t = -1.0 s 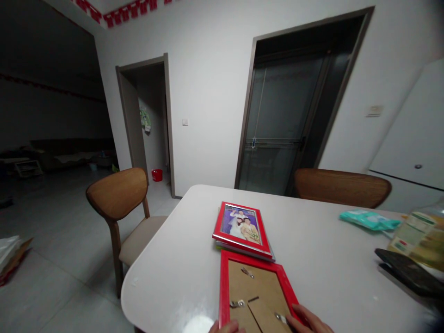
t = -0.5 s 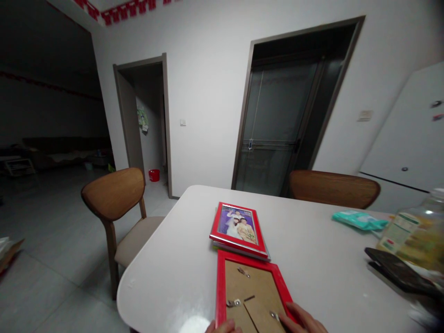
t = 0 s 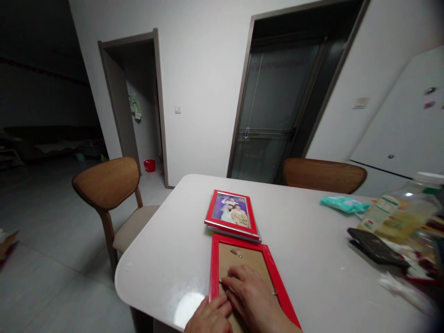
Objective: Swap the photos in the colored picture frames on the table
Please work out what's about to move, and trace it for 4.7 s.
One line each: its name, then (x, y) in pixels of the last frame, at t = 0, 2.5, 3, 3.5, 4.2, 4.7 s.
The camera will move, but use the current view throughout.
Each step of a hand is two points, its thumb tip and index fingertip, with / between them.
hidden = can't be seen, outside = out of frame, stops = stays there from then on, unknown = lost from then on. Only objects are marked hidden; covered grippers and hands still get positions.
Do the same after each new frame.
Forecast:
red picture frame with red-dress couple photo: (246, 273) hidden hidden (327, 299) (363, 305) (348, 297)
right hand: (229, 287)/(223, 289) (238, 244)/(239, 248) (293, 278)/(287, 273) (342, 306)/(334, 286) (377, 289)/(369, 283) (239, 235)/(236, 221)

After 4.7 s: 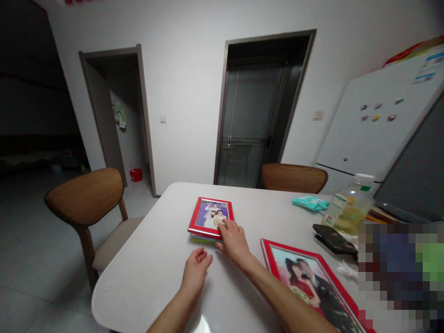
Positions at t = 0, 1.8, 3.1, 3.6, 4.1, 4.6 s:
red picture frame for purple wedding photo: (212, 216) (214, 301) hidden hidden hidden (215, 297)
brown backing board of red frame: hidden (214, 298) (213, 290) (213, 290) (212, 293) (187, 286)
purple wedding photo: (212, 215) hidden hidden hidden hidden (225, 278)
left hand: (212, 253)/(206, 248) outside unknown
right hand: (220, 241)/(217, 227) (242, 290)/(233, 279) (200, 271)/(199, 272) (212, 271)/(209, 260) (222, 310)/(215, 284) (221, 291)/(215, 274)

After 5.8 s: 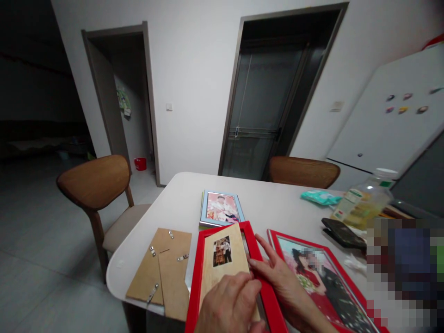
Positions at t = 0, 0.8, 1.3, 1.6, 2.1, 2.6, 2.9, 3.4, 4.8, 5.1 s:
brown backing board of red frame: (164, 266) (164, 266) (164, 266) (164, 266) (164, 266) (164, 266) (164, 266) (164, 267) (232, 273) (231, 271)
purple wedding photo: (225, 268) (193, 271) (190, 269) (190, 255) (238, 282) (236, 278) (235, 279) (235, 281) hidden hidden
left hand: (255, 315)/(262, 283) (166, 291)/(168, 276) (181, 305)/(200, 270) (186, 267)/(185, 249) (211, 320)/(216, 285) outside/(229, 302) outside/(230, 305) (136, 301)/(146, 276) outside/(225, 307) outside/(223, 315)
right hand: (252, 256)/(258, 237) (258, 271)/(253, 256) (210, 267)/(206, 237) (219, 251)/(220, 234) (252, 262)/(243, 241) (248, 257)/(239, 246) (248, 259)/(247, 255) (169, 300)/(173, 274) (244, 316)/(231, 304) outside/(230, 315)

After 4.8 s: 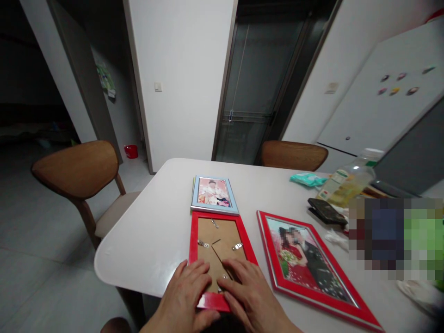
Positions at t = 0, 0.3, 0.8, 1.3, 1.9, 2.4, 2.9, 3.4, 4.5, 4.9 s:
red picture frame for purple wedding photo: (221, 256) (219, 255) (220, 253) (221, 257) (220, 255) (218, 253) (226, 258) (290, 242) (313, 253) (306, 255)
brown backing board of red frame: (220, 254) (219, 252) (219, 252) (219, 252) (219, 252) (219, 252) (229, 257) hidden hidden hidden
purple wedding photo: hidden hidden hidden hidden hidden hidden hidden (296, 243) (310, 250) (307, 253)
left hand: (215, 314)/(213, 285) (213, 315)/(211, 292) (214, 315)/(209, 292) (213, 316)/(211, 289) (210, 298)/(207, 293) (206, 287)/(212, 276) unknown
right hand: (230, 291)/(219, 281) (229, 314)/(217, 292) (236, 257)/(235, 246) (206, 251)/(200, 247) unknown

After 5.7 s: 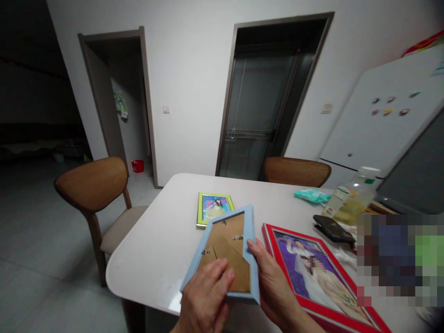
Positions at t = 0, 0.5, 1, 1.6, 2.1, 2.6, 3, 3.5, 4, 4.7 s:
light blue picture frame: (223, 254) (215, 278) (216, 278) (214, 275) (211, 274) (212, 275) (212, 275) (212, 275) (213, 275) (221, 276)
brown backing board of blue frame: (225, 253) (215, 274) (215, 274) (211, 272) (211, 272) (211, 272) (211, 272) (211, 272) (211, 272) (165, 255)
left hand: (227, 301)/(233, 274) (234, 331)/(249, 322) outside/(222, 296) outside/(206, 311) outside/(203, 313) outside/(199, 309) outside/(200, 309) outside/(199, 312) outside/(204, 315) (151, 255)/(147, 246)
right hand: (247, 244)/(236, 230) (244, 276)/(239, 253) (237, 269)/(230, 259) (219, 305)/(212, 302) (210, 296)/(209, 303) (191, 266)/(189, 268) (192, 262)/(191, 265) (206, 239)/(203, 238) (218, 285)/(213, 263) (236, 266)/(235, 249)

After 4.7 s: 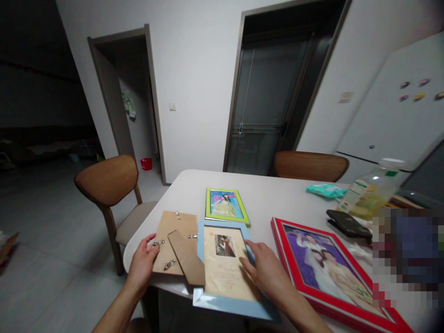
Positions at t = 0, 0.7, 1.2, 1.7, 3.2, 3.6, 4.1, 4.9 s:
pink wedding photo: (229, 263) (228, 253) (187, 247) (194, 255) (230, 259) (229, 262) (229, 261) hidden
brown backing board of blue frame: (176, 243) (165, 241) (165, 241) (165, 241) (165, 241) (165, 241) (162, 249) (225, 252)
left hand: (163, 244)/(159, 235) (230, 282)/(222, 246) (171, 248)/(170, 238) (181, 281)/(185, 257) (221, 299)/(225, 277) (202, 296)/(208, 267) (148, 280)/(154, 258) (211, 281)/(217, 272)
right hand: (244, 256)/(242, 240) (249, 242)/(253, 221) (253, 254)/(253, 237) (240, 253)/(236, 237) (241, 243)/(239, 233) (235, 248)/(232, 240) (168, 273)/(168, 248) (243, 279)/(232, 262)

